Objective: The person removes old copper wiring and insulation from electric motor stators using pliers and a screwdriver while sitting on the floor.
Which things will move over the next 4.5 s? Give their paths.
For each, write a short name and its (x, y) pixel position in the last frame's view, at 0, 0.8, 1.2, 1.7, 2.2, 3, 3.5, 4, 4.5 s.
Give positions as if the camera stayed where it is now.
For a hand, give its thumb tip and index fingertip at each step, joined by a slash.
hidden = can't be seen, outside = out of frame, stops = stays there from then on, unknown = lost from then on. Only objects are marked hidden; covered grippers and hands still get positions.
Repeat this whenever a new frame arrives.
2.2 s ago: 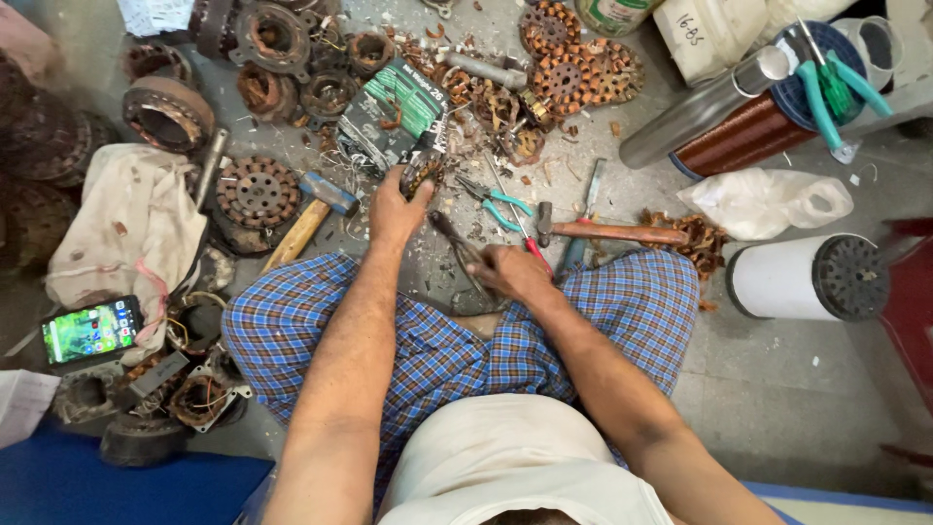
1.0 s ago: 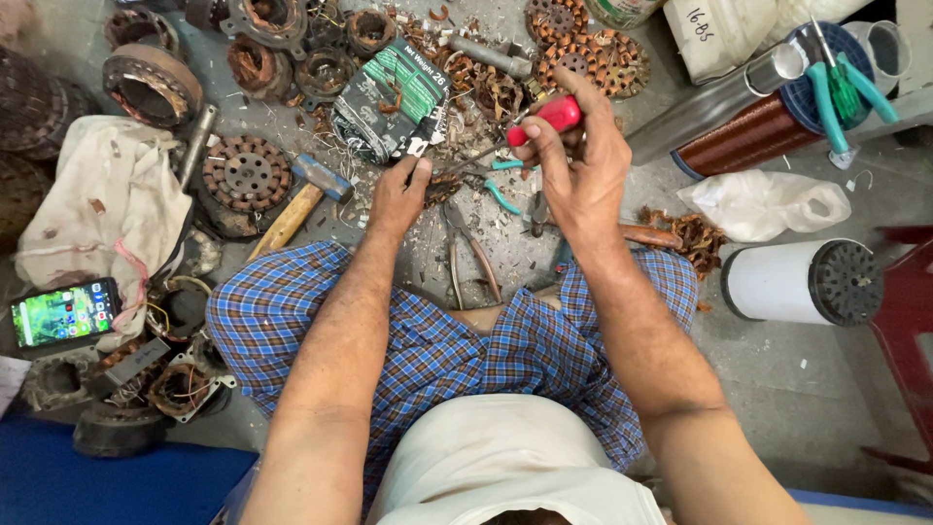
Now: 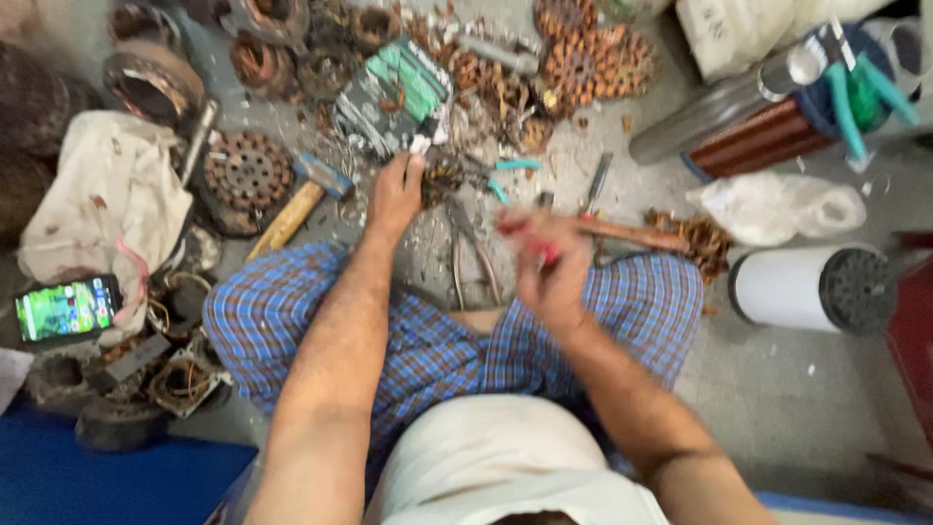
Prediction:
red-handled screwdriver: (522, 233) (531, 149) (512, 152) (536, 182) (506, 152) (524, 160) (535, 165) (517, 146) (507, 124)
left hand: (416, 156)/(411, 152) (436, 172)/(425, 165) (429, 169)/(419, 168) (412, 162)/(415, 161) (433, 167)/(423, 169) (416, 156)/(412, 159) (411, 158)/(412, 153) (429, 161)/(419, 164) (430, 163)/(423, 163)
right hand: (514, 233)/(527, 228) (550, 123)/(570, 93) (501, 164)/(494, 154) (555, 175)/(586, 153) (521, 136)/(546, 106) (439, 206)/(437, 188) (555, 158)/(587, 133) (528, 131)/(555, 99) (520, 96)/(539, 59)

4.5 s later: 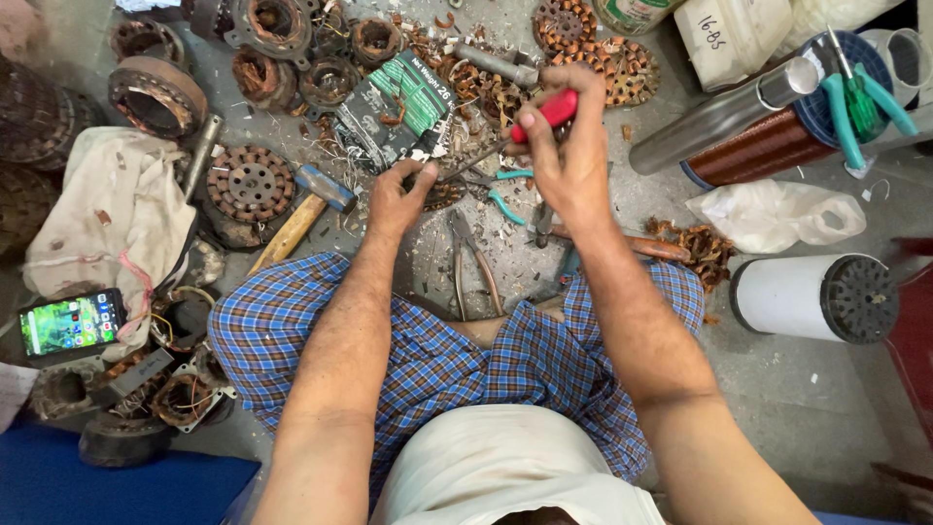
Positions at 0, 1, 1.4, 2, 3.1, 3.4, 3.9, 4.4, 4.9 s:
red-handled screwdriver: (515, 136) (549, 185) (541, 156) (511, 138) (455, 262) (515, 196) (527, 161) (505, 120) (501, 216)
left hand: (437, 172)/(430, 172) (428, 166)/(424, 167) (428, 166)/(425, 170) (440, 174)/(431, 171) (416, 159)/(415, 162) (422, 161)/(421, 158) (425, 160)/(415, 159) (440, 170)/(424, 165) (410, 155)/(411, 160)
right hand: (527, 107)/(547, 70) (552, 190)/(573, 175) (555, 144)/(585, 118) (522, 106)/(542, 77) (462, 293)/(457, 290) (521, 205)/(538, 191) (542, 150)/(568, 124) (518, 99)/(536, 69) (490, 217)/(497, 209)

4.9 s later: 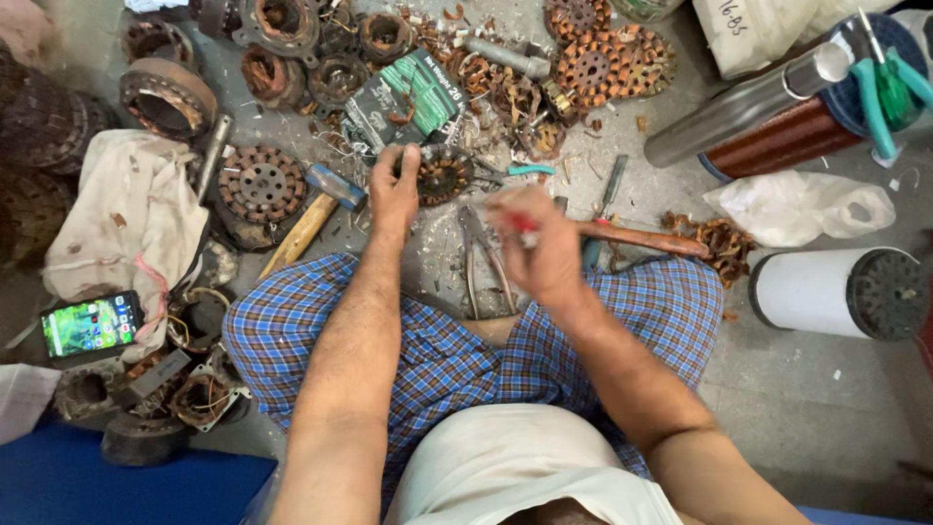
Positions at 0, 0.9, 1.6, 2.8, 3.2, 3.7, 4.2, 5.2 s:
red-handled screwdriver: (507, 216) (523, 143) (492, 239) hidden (525, 171) (528, 144) (508, 100) (458, 241)
left hand: (413, 151)/(414, 156) (437, 164)/(433, 165) (422, 157)/(420, 159) (422, 156)/(416, 155) (419, 158)/(424, 151) (441, 164)/(431, 162) (449, 168)/(436, 163) (430, 152)/(433, 157)
right hand: (495, 216)/(502, 209) (537, 119)/(559, 91) (487, 243)/(480, 227) (464, 234)/(441, 217) (536, 174)/(561, 154) (543, 124)/(564, 97) (506, 71)/(524, 43) (463, 249)/(445, 232)

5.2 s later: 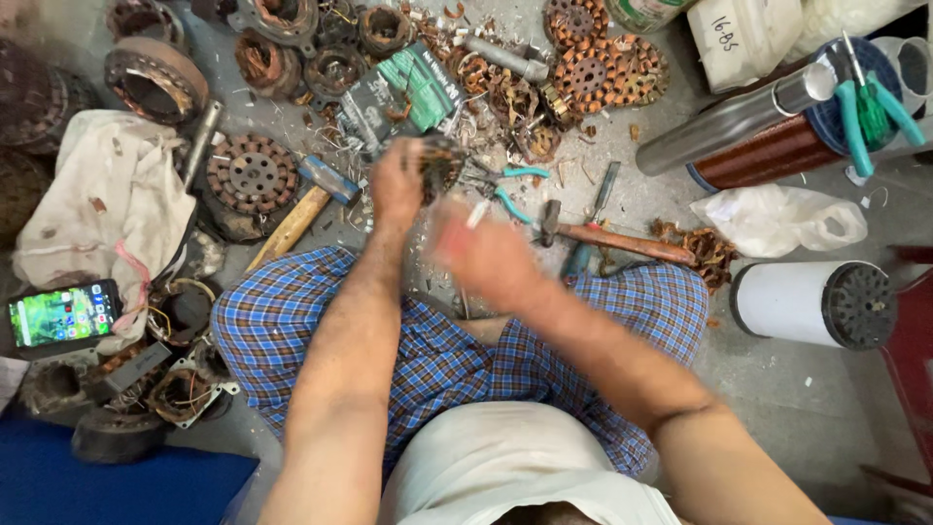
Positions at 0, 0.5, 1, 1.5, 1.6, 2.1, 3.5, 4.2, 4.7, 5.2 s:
round stator with copper coils: (434, 168) (424, 169) (418, 173) (418, 171) (422, 175) (425, 174) (435, 175) (425, 166) (409, 190) (421, 166)
red-handled screwdriver: (449, 236) (531, 185) (505, 140) (511, 146) (512, 147) (517, 154) (471, 114) (464, 115) (411, 273) (524, 155)
left hand: (419, 147)/(420, 153) (406, 150)/(413, 144) (425, 163)/(414, 157) (408, 145)/(406, 145) (407, 147)/(404, 147) (409, 147)/(415, 146) (441, 164)/(431, 160) (425, 161)/(421, 152) (400, 143)/(393, 142) (411, 144)/(411, 141)
right hand: (453, 244)/(436, 227) (547, 199)/(576, 184) (514, 122)/(543, 99) (442, 266)/(430, 263) (441, 272)/(433, 270) (534, 145)/(563, 123) (469, 91)/(478, 53) (461, 107)/(458, 85) (428, 272)/(419, 260) (545, 155)/(572, 135)

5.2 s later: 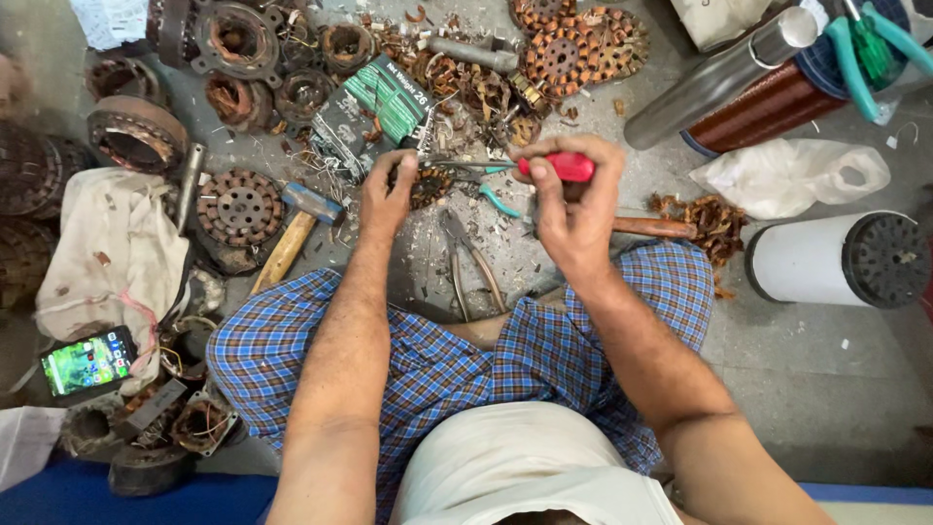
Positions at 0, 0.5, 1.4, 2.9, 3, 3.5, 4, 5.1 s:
round stator with copper coils: (423, 184) (426, 186) (424, 177) (437, 186) (438, 177) (418, 162) (424, 163) (439, 176)
red-handled screwdriver: (519, 165) (493, 114) (498, 273) (509, 216) (499, 229) stops
teal-handled long-nose pliers: (485, 181) (485, 181) (485, 181) (485, 181) (485, 181) (516, 178) (502, 255) (467, 270)
left hand: (410, 164)/(411, 159) (421, 168)/(416, 166) (400, 160)/(400, 160) (412, 184)/(399, 172) (407, 174)/(398, 163) (407, 158)/(380, 136) (411, 155)/(382, 134) (433, 165)/(412, 137)
right hand: (536, 165)/(560, 142) (501, 88)/(516, 51) (485, 277)/(484, 269) (530, 224)/(528, 210) (520, 214)/(518, 202) (521, 182)/(531, 192) (526, 250)/(511, 251) (493, 249)/(494, 278)

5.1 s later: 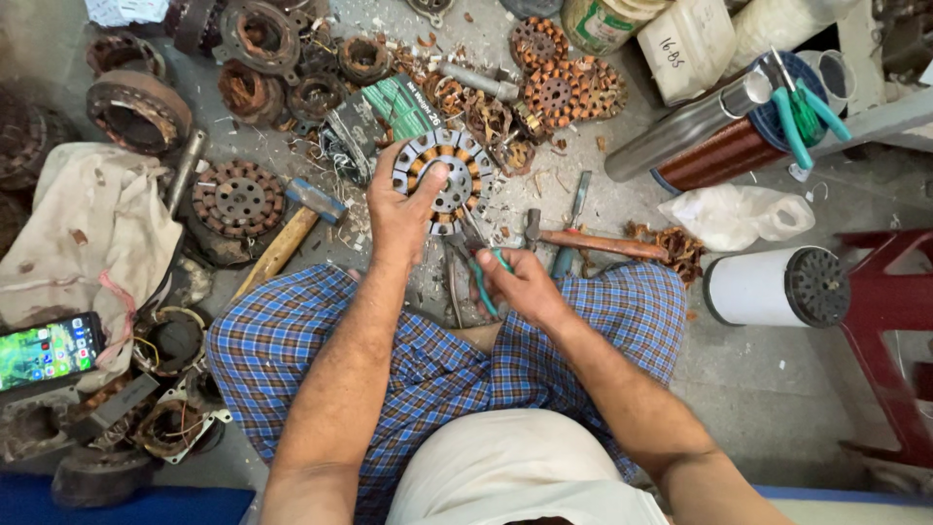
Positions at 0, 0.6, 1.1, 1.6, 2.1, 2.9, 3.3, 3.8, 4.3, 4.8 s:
round stator with copper coils: (443, 179) (438, 173) (437, 180) (370, 152) (301, 126) (284, 119) (284, 120) (279, 108) (291, 112) (331, 114)
teal-handled long-nose pliers: (483, 258) (483, 264) (484, 245) (510, 220) outside outside outside (352, 12) (396, 166) (387, 193)
left hand: (441, 167)/(420, 141) (439, 172)/(416, 141) (445, 179)/(420, 151) (368, 144)/(324, 124) (299, 120)/(273, 119) (267, 101)/(246, 124) (267, 104)/(238, 127) (253, 91)/(229, 115) (274, 99)/(248, 95) (319, 107)/(300, 91)
right hand: (484, 252)/(481, 281) (506, 254)/(489, 275) (480, 260)/(494, 259) (496, 235)/(506, 232) outside outside outside (369, 5)/(362, 30) (397, 183)/(414, 200) (409, 182)/(411, 220)

